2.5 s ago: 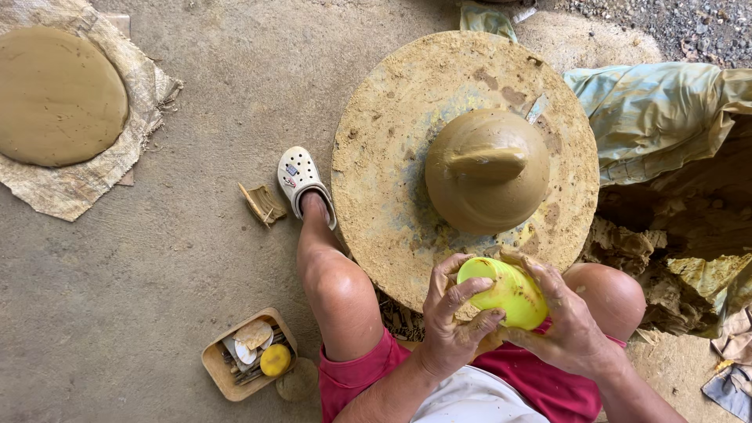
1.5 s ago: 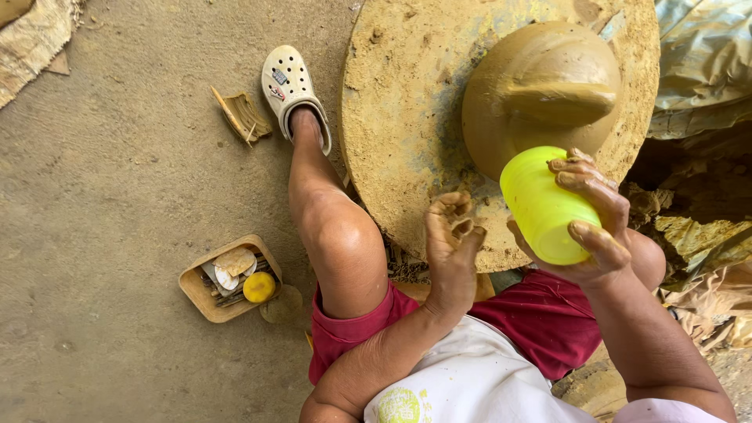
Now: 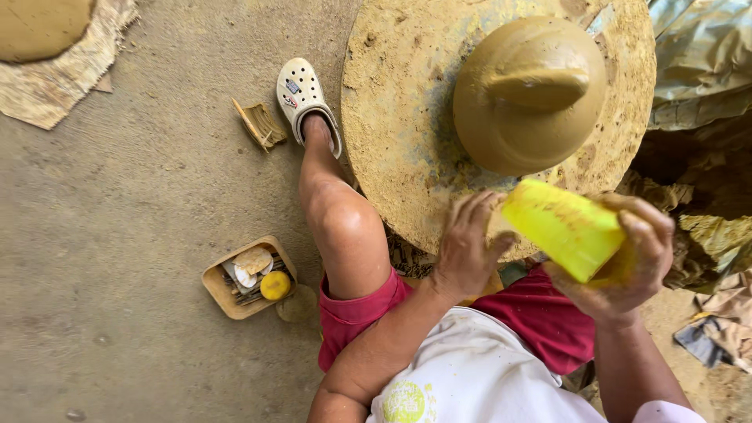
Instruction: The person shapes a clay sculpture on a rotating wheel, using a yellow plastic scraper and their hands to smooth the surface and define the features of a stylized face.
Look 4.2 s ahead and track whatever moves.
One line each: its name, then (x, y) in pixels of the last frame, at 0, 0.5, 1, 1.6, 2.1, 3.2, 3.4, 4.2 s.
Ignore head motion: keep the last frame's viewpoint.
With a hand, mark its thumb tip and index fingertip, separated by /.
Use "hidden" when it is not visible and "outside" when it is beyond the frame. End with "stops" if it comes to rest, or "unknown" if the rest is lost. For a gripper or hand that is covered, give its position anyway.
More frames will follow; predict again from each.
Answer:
yellow plastic cup scraper: (564, 228) (627, 247) (581, 268) (548, 260) (606, 171) (585, 132) stops
round pottery wheel: (499, 88) (492, 78) (551, 96) (539, 98) (492, 79) stops
domed clay face sculpture: (530, 95) (508, 73) (560, 92) (544, 94) (491, 73) stops
left hand: (519, 233)/(497, 196) (488, 258)/(482, 197) (581, 307)/(582, 266) (539, 306)/(579, 311) (413, 224)/(402, 163) (423, 228)/(412, 174) (423, 228)/(412, 174) (419, 175)/(405, 124)
right hand: (549, 262)/(620, 221) (627, 272)/(688, 245) (605, 275)/(606, 227) (537, 292)/(568, 245) (580, 197)/(631, 163) (557, 165)/(606, 122) (558, 165)/(605, 125) (552, 161)/(605, 123)

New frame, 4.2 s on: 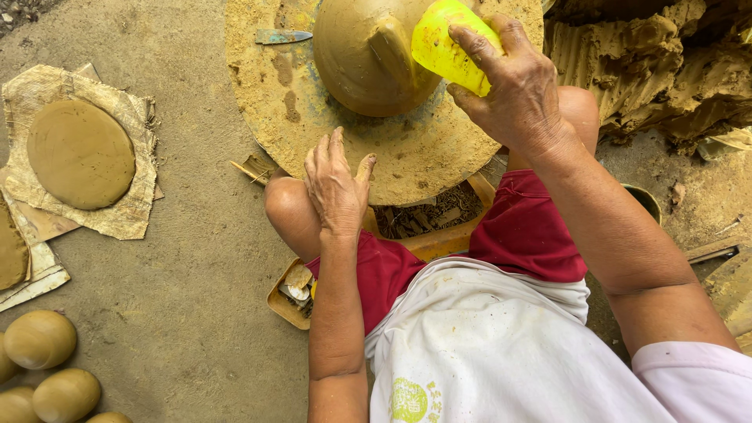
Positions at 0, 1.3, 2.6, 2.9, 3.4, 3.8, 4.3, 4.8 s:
yellow plastic cup scraper: (456, 47) (450, 41) (451, 44) (451, 45) (473, 132) (436, 164) (410, 158) (338, 155)
left hand: (373, 162)/(335, 130) (353, 99)/(315, 68) (351, 102)/(313, 72) (352, 101)/(314, 70) (351, 99)/(314, 72) (423, 209)/(379, 136) (391, 207)/(338, 154) (380, 157)/(309, 140)
right hand: (454, 89)/(459, 32) (449, 76)/(451, 23) (445, 80)/(452, 27) (455, 81)/(456, 29) (476, 164)/(481, 119) (440, 194)/(454, 141) (415, 192)/(413, 149) (471, 138)/(484, 91)

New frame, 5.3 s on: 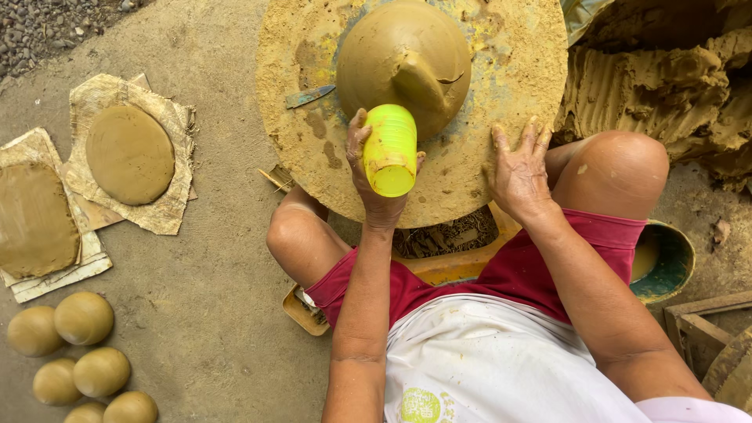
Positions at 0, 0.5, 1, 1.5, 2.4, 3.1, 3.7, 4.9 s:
yellow plastic cup scraper: (390, 149) (373, 140) (338, 165) (344, 181) (327, 175) (352, 152) (344, 147) (372, 128)
left hand: (425, 155)/(367, 128) (409, 153)/(343, 123) (354, 175)/(324, 154) (367, 184)/(325, 165) (342, 184)/(316, 178) (380, 159)/(325, 144) (353, 165)/(316, 150) (400, 139)/(337, 135)
right hand: (483, 165)/(497, 123) (476, 180)/(489, 136) (486, 174)/(502, 135) (528, 89)/(532, 72) (440, 96)/(451, 45) (476, 74)/(497, 42) (489, 115)/(499, 75) (485, 121)/(493, 77)

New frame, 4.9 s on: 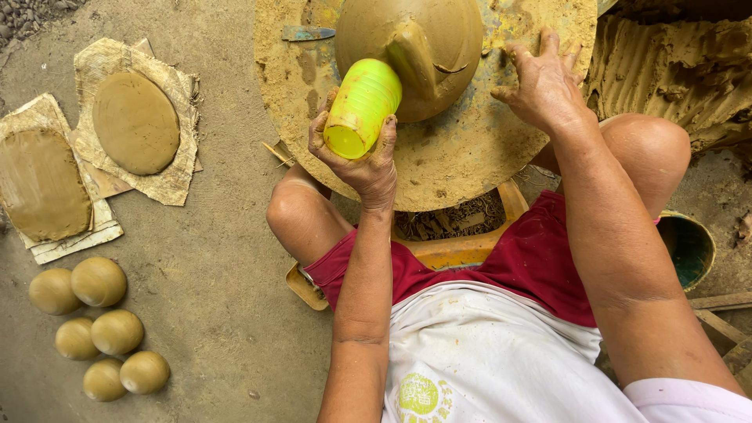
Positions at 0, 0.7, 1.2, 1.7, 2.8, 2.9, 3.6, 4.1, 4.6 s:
left hand: (394, 120)/(325, 116) (392, 120)/(314, 115) (381, 130)/(309, 105) (389, 129)/(330, 104) (392, 126)/(340, 107) (392, 126)/(341, 109) (394, 127)/(344, 117) (396, 126)/(348, 119) (398, 126)/(351, 121)
right hand: (496, 97)/(507, 46) (492, 102)/(507, 50) (490, 102)/(507, 47) (489, 104)/(505, 48) (487, 104)/(504, 48) stops

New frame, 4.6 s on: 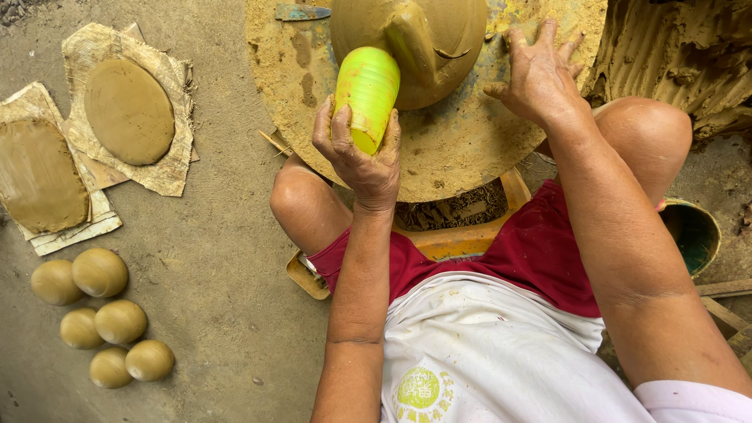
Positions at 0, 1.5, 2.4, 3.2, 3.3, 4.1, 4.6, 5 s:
yellow plastic cup scraper: (367, 98) (399, 187) (399, 182) (362, 134) (355, 139) (322, 159) (311, 162) (344, 176)
round pottery wheel: (425, 43) (425, 43) (425, 43) (435, 42) (437, 44) (435, 47) (429, 62) (431, 59)
domed clay face sculpture: (408, 38) (408, 38) (408, 38) (414, 34) (416, 34) (428, 41) (425, 57) (427, 55)
left hand: (396, 113)/(345, 109) (397, 185)/(374, 155) (409, 186)/(368, 151) (385, 147)/(323, 138) (379, 154)/(319, 144) (344, 168)/(284, 163) (323, 168)/(277, 167) (343, 182)/(318, 179)
right hand: (489, 95)/(510, 29) (545, 52)/(542, 41) (534, 93)/(552, 34) (554, 90)/(529, 43) (547, 87)/(530, 38) (456, 111)/(483, 46) (443, 115)/(451, 60) (503, 100)/(510, 76)

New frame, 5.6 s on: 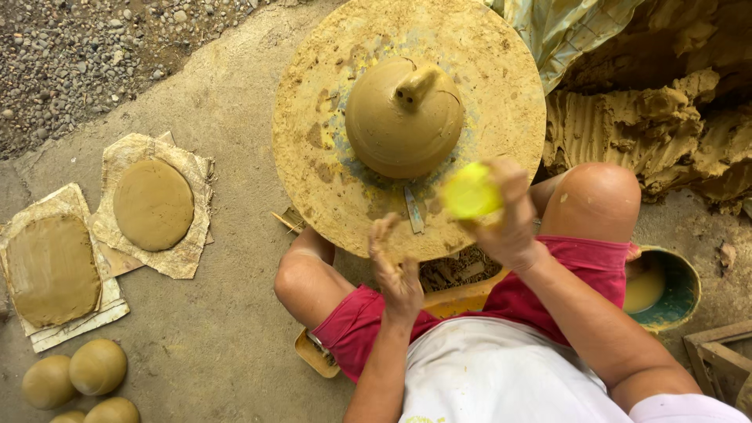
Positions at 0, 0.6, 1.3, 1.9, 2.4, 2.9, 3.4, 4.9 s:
yellow plastic cup scraper: (472, 192) (495, 100) (512, 89) (507, 103) (502, 100) (487, 95) (478, 90) (469, 94)
round pottery wheel: (409, 123) (401, 125) (395, 128) (394, 137) stops
left hand: (413, 254)/(382, 221) (394, 215)/(353, 205) (421, 210)/(376, 193) (428, 205)/(382, 186) (430, 206)/(384, 185) (416, 204)/(368, 182) (413, 207)/(372, 184) (396, 203)/(364, 185)
right hand: (448, 209)/(484, 165) (507, 92)/(517, 47) (530, 70)/(534, 40) (525, 80)/(527, 55) (517, 82)/(523, 51) (490, 81)/(503, 54) (478, 82)/(491, 46) (467, 87)/(484, 50)

